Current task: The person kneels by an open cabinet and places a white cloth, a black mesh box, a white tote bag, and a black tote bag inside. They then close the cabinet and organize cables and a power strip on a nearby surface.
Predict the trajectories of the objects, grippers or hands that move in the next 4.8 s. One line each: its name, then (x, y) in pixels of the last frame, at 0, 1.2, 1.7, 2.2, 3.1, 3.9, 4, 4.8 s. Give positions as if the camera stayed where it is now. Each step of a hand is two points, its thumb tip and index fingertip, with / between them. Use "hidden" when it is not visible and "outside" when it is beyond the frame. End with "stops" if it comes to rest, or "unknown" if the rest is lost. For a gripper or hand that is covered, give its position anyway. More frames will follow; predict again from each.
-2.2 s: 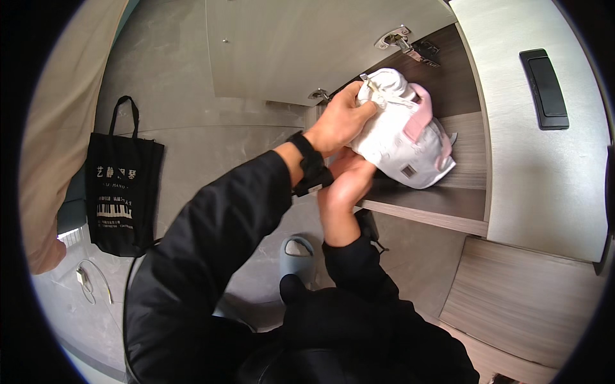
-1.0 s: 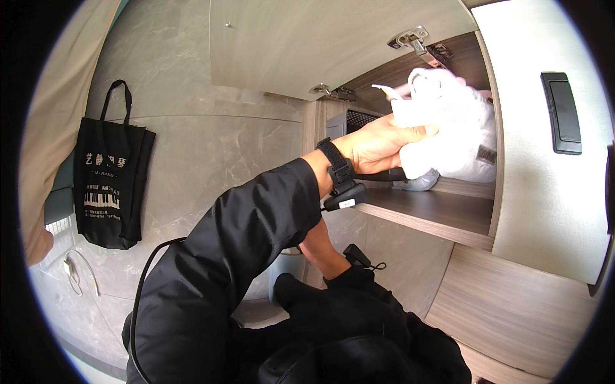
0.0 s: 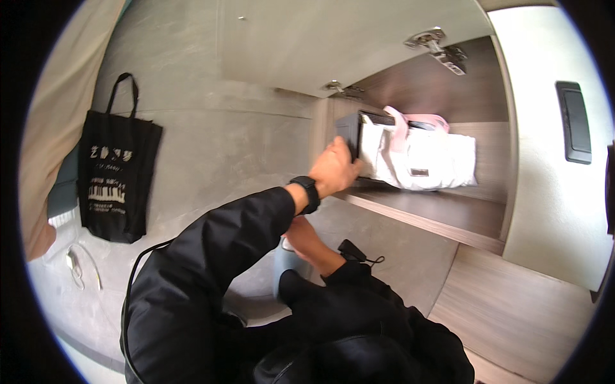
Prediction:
black tote bag with piano print: (118, 177) (135, 192) (241, 137) (350, 104) (445, 140) (435, 143) stops
left hand: (361, 160)/(341, 152) (101, 203)/(94, 180) (167, 151)/(178, 75) (246, 120)/(225, 27) (409, 152)/(395, 131) (369, 186)/(361, 146) (370, 189)/(367, 150) (186, 82)/(189, 51)
right hand: (278, 221)/(272, 222) (210, 226)/(212, 194) (261, 213)/(252, 182) (339, 166)/(321, 136) (341, 202)/(319, 192) (282, 228)/(271, 232) (279, 228)/(269, 231) (270, 229)/(264, 229)

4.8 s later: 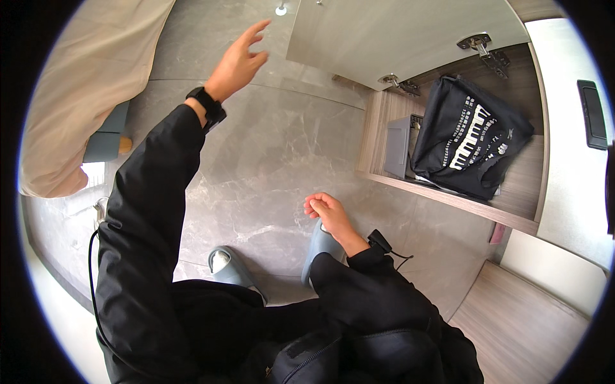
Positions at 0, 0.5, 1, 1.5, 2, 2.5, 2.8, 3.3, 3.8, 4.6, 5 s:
white cabinet door with black handle: (399, 35) (398, 25) (449, 119) (445, 124) stops
thin pale strip of litter: hidden hidden hidden hidden hidden hidden hidden (240, 118) (104, 260) (178, 362) (160, 363)
left hand: (262, 52)/(267, 28) (298, 65)/(295, 40) (350, 172)/(346, 156) (210, 113)/(203, 113) (216, 96)/(211, 98) (232, 108)/(227, 105) (255, 107)/(252, 103) (238, 117)/(235, 118) (117, 272)/(120, 274) (179, 370)/(176, 372) (171, 328)/(167, 327)
right hand: (312, 200)/(306, 200) (310, 206)/(306, 207) (310, 206)/(306, 207) (310, 209)/(306, 209) (305, 210)/(300, 212) (292, 184)/(289, 185) (288, 201)/(285, 202) (289, 202)/(285, 203) (295, 192)/(293, 194) (302, 180)/(299, 181) (306, 179)/(304, 180)

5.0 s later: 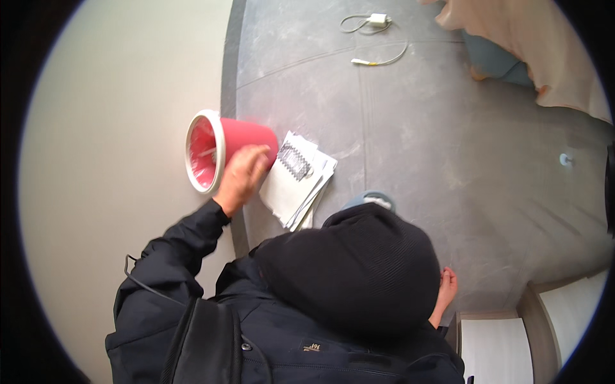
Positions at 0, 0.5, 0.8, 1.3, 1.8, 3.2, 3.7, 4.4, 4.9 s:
white charger with cable: (377, 25) (377, 25) (382, 25) (402, 64) (402, 64) hidden hidden hidden hidden
left hand: (266, 162)/(263, 154) (360, 71)/(357, 54) (395, 82)/(392, 80) (417, 143)/(420, 133) (356, 68)/(354, 50) unknown
right hand: (448, 271)/(446, 267) (444, 272)/(442, 268) (439, 276)/(436, 273) (439, 275)/(437, 272) (450, 308)/(453, 302) unknown

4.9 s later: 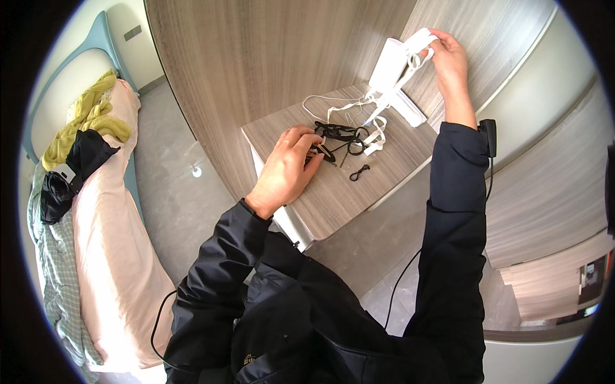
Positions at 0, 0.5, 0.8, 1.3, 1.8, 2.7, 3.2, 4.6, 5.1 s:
tangled flat white cable: (399, 82) (414, 97) (374, 118) (367, 85) (423, 30) (382, 113) (392, 71) (373, 95) (393, 96)
left hand: (318, 159)/(319, 139) (306, 156)/(314, 142) (309, 157)/(318, 137) (311, 157)/(315, 130) (314, 149)/(311, 131) (321, 136)/(322, 126) (318, 127)/(313, 117) (146, 217)/(152, 197) outside
right hand: (429, 39)/(425, 32) (428, 51)/(416, 44) (348, 100)/(351, 88) (371, 49)/(371, 52) outside (377, 108)/(379, 103) (397, 44)/(396, 46) (376, 88)/(374, 78) unknown

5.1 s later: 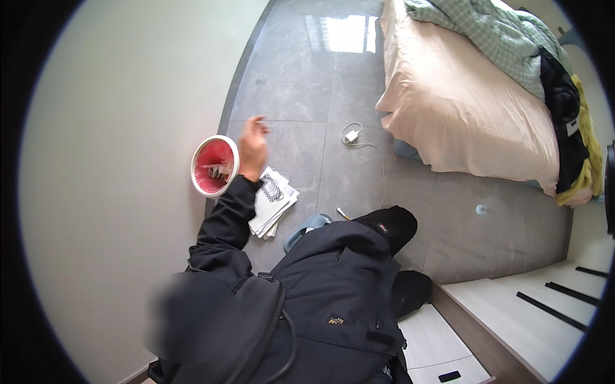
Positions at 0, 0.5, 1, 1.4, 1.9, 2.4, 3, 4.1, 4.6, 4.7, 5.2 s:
left hand: (259, 129)/(263, 122) (255, 144)/(251, 133) (444, 231)/(450, 232) (440, 328)/(441, 332) (437, 327)/(437, 332) (453, 342)/(453, 346) outside outside (536, 338)/(535, 348) (561, 319)/(565, 332) (582, 313)/(576, 326)

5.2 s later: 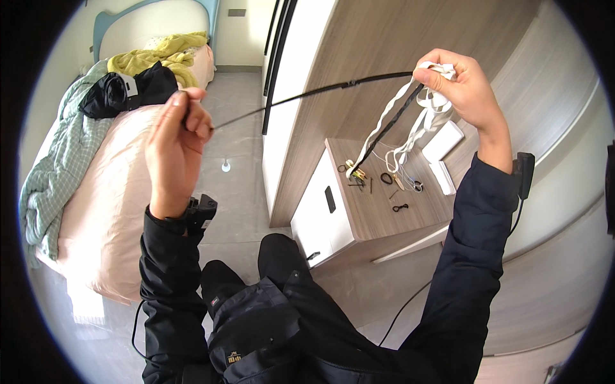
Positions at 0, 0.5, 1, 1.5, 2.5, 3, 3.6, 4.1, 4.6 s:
tangled flat white cable: (429, 106) (395, 106) (367, 126) (364, 134) (385, 168) (383, 166) (381, 163) (355, 145) (290, 210)
flat black cable: (348, 84) (326, 118) (321, 134) (304, 143) (134, 288) hidden hidden hidden hidden
left hand: (180, 99)/(201, 93) (267, 162)/(264, 161) (314, 166)/(315, 150) (284, 160)/(301, 147) (105, 290)/(111, 284) unknown
right hand: (417, 75)/(418, 79) (380, 80)/(385, 84) (348, 108)/(356, 107) (342, 116)/(349, 116) (413, 123)/(416, 120) unknown

